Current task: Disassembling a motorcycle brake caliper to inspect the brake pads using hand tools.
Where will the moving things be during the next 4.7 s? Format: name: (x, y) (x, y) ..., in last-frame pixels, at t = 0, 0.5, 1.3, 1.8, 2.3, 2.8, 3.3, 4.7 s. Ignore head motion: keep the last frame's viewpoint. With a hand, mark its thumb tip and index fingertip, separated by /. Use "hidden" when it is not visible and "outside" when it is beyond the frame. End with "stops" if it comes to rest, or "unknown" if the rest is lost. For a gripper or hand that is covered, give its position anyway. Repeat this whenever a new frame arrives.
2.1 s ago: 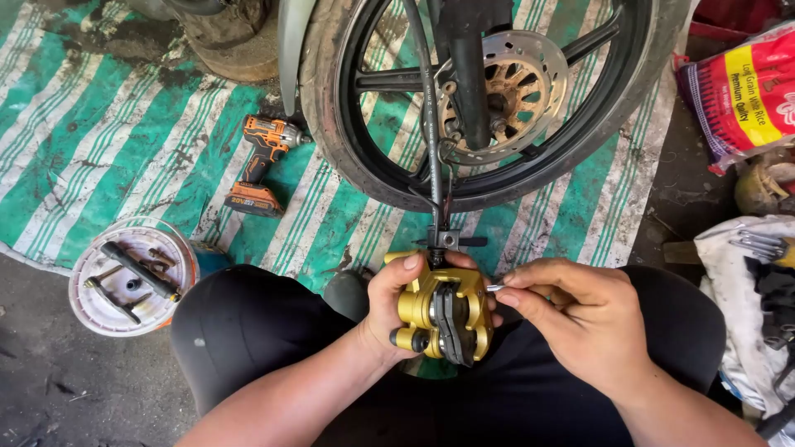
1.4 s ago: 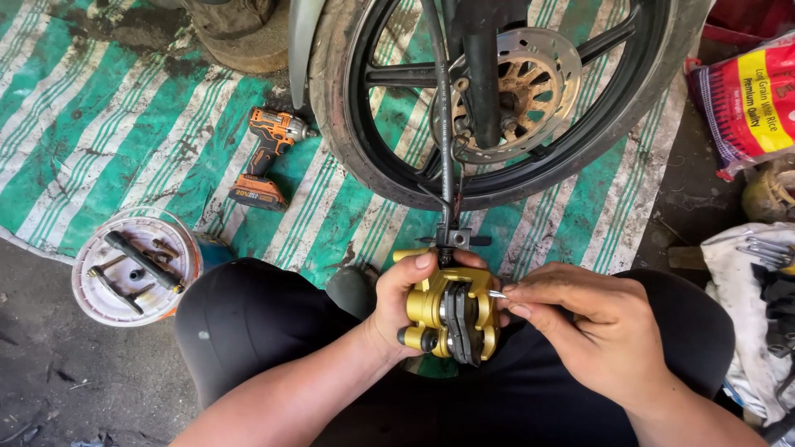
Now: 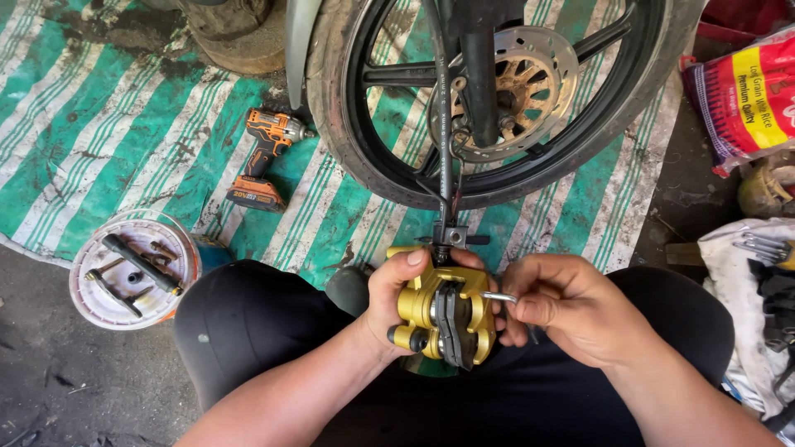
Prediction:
silver L-shaped hex key: (515, 304) (512, 315) (505, 285) (513, 234) (521, 267) (515, 331) (525, 334) (504, 256)
left hand: (419, 255)/(469, 263) (425, 261)/(477, 274) (441, 270)/(471, 261) (444, 263)/(472, 257) (439, 258)/(471, 256) (434, 247)/(470, 254) (440, 258)/(471, 254) (442, 258)/(469, 252)
right hand: (515, 308)/(518, 307) (524, 320)/(529, 321) (519, 290)/(513, 282) (518, 284)/(529, 246) (509, 290)/(515, 284) (520, 310)/(493, 294) (518, 275)/(520, 291) (519, 285)/(513, 272)

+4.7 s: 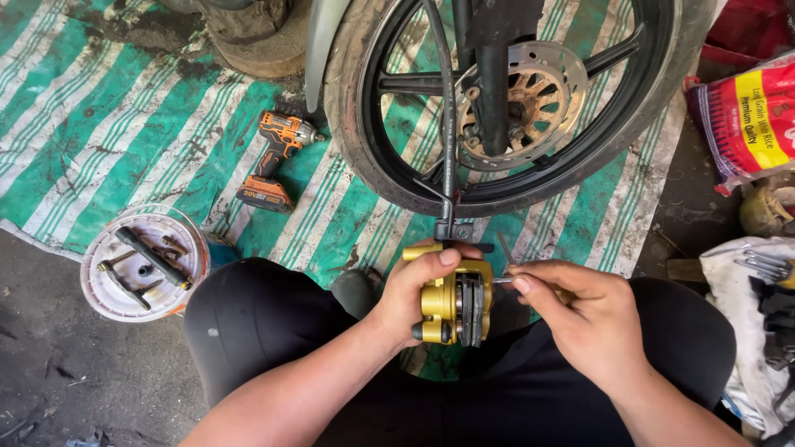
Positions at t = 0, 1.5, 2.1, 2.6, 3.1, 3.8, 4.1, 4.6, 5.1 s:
gold brake caliper: (456, 300) (448, 296) (452, 302) (453, 304) (452, 302) (457, 301) (456, 301) (443, 282) (453, 266)
silver L-shaped hex key: (508, 258) (527, 304) (506, 289) (507, 251) (523, 293) (467, 376) (467, 376) hidden hidden
left hand: (448, 258)/(474, 254) (448, 251)/(470, 249) (453, 255)/(476, 254) (454, 260)/(474, 258) (444, 255)/(470, 256) (449, 259)/(474, 256) (447, 257)/(474, 255) (445, 235)/(451, 242) (458, 239)/(462, 235)
right hand: (522, 286)/(517, 273) (525, 291)/(501, 280) (502, 296)/(507, 280) (515, 282)/(511, 240) (519, 300)/(510, 284) (510, 298)/(503, 278) (534, 288)/(525, 286) (526, 331)/(524, 329) (441, 298)/(455, 300)

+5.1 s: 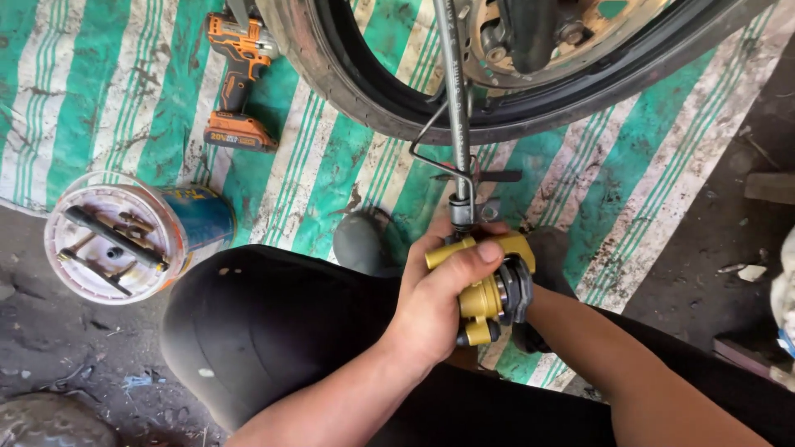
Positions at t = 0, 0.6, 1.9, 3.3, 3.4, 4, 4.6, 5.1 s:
gold brake caliper: (491, 286) (498, 310) (483, 356) (471, 356) (469, 353) (471, 358) (472, 354) (479, 361)
silver L-shaped hex key: hidden hidden (574, 403) outside (574, 443) outside outside (609, 412)
left hand: (497, 254)/(503, 231) (451, 259)/(504, 246) (431, 293)/(497, 294) (396, 291)/(478, 287) (392, 289)/(471, 286) (403, 287)/(478, 295) (408, 282)/(485, 288) (419, 287)/(491, 296)
right hand: (476, 253)/(492, 252) (480, 234)/(502, 245) (582, 348)/(572, 330) (587, 394)/(578, 382) (576, 391)/(568, 377) (577, 408)/(572, 389) (574, 401)/(566, 389) (590, 421)/(572, 406)

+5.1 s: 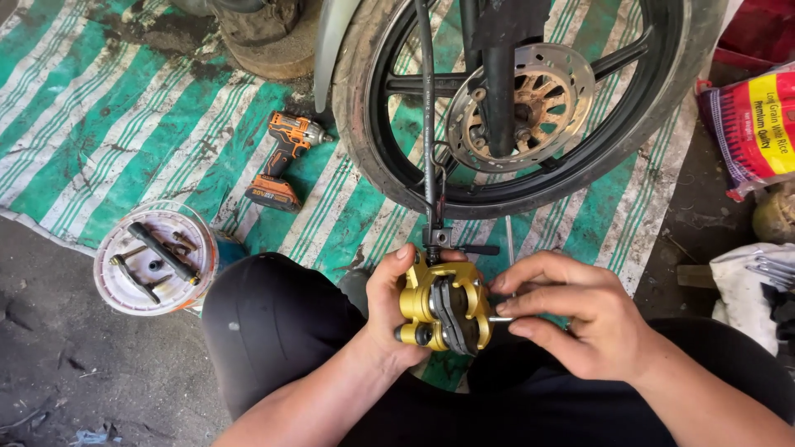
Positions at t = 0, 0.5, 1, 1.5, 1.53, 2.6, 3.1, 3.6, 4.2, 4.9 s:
gold brake caliper: (443, 307) (444, 299) (442, 300) (439, 291) stops
silver L-shaped hex key: (511, 255) (506, 258) (495, 306) (505, 327) (502, 328) (500, 251) (497, 255) (499, 312) (502, 304) (510, 318)
left hand: (404, 247)/(453, 258) (409, 245)/(452, 254) (406, 246)/(452, 253) (399, 240)/(445, 246) stops
right hand: (517, 329)/(505, 317) (508, 310)/(513, 298) (499, 318)/(495, 309) (512, 304)/(496, 299) (512, 305)/(496, 300) (509, 306)/(501, 300) (503, 296)/(498, 252) (509, 309)/(492, 306) (516, 299)/(491, 285) (512, 294)/(491, 289)

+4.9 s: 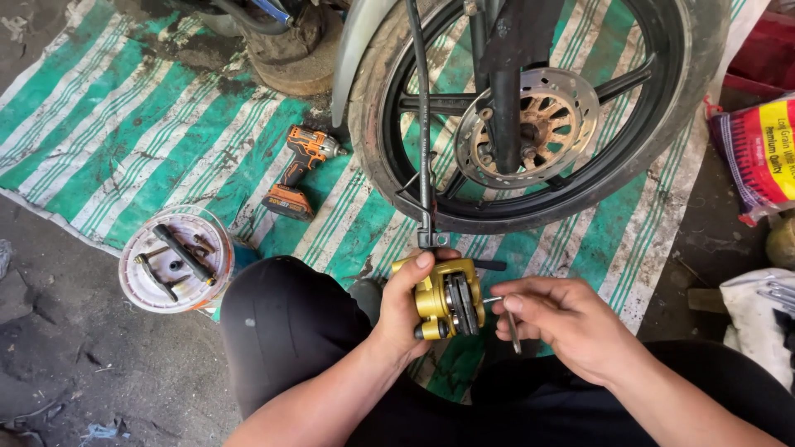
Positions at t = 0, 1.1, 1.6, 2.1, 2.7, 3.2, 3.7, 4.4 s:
gold brake caliper: (447, 297) (498, 247) (478, 169) (430, 163) (421, 160) (418, 157) (429, 162) (434, 171)
silver L-shaped hex key: (512, 325) (533, 247) (521, 129) (490, 182) (482, 175) (485, 185) (483, 170) (494, 132)
left hand: (424, 258)/(454, 254) (473, 188)/(503, 209) (451, 97)/(481, 122) (463, 142)/(438, 122) (449, 155)/(422, 120) (446, 153)/(419, 120) (455, 155)/(430, 124) (461, 166)/(435, 134)
right hand: (514, 302)/(494, 297) (534, 245)/(533, 237) (516, 171)/(526, 145) (477, 185)/(492, 171) (497, 171)/(475, 158) (483, 183)/(481, 154) (499, 161)/(488, 157) (492, 176)/(489, 163)

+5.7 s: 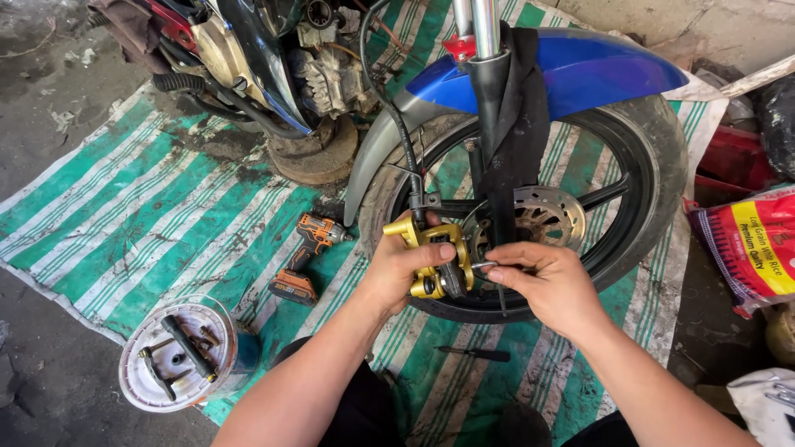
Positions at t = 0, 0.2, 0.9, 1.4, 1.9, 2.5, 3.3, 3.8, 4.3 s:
silver L-shaped hex key: (497, 281) (483, 265) (481, 256) (509, 226) (504, 241) (502, 242) (520, 240) hidden hidden
left hand: (459, 254)/(438, 225) (459, 254)/(439, 225) (465, 258)/(444, 229) (450, 256)/(440, 227) (442, 256)/(439, 227) (444, 260)/(441, 232) (447, 258)/(443, 231) (458, 259)/(443, 229) (461, 264)/(446, 233)
right hand: (492, 276)/(490, 253) (496, 272)/(497, 257) (492, 267)/(489, 240) (528, 249)/(524, 240) (548, 249)/(542, 237) (551, 244)/(541, 234) (574, 228)/(567, 215) unknown

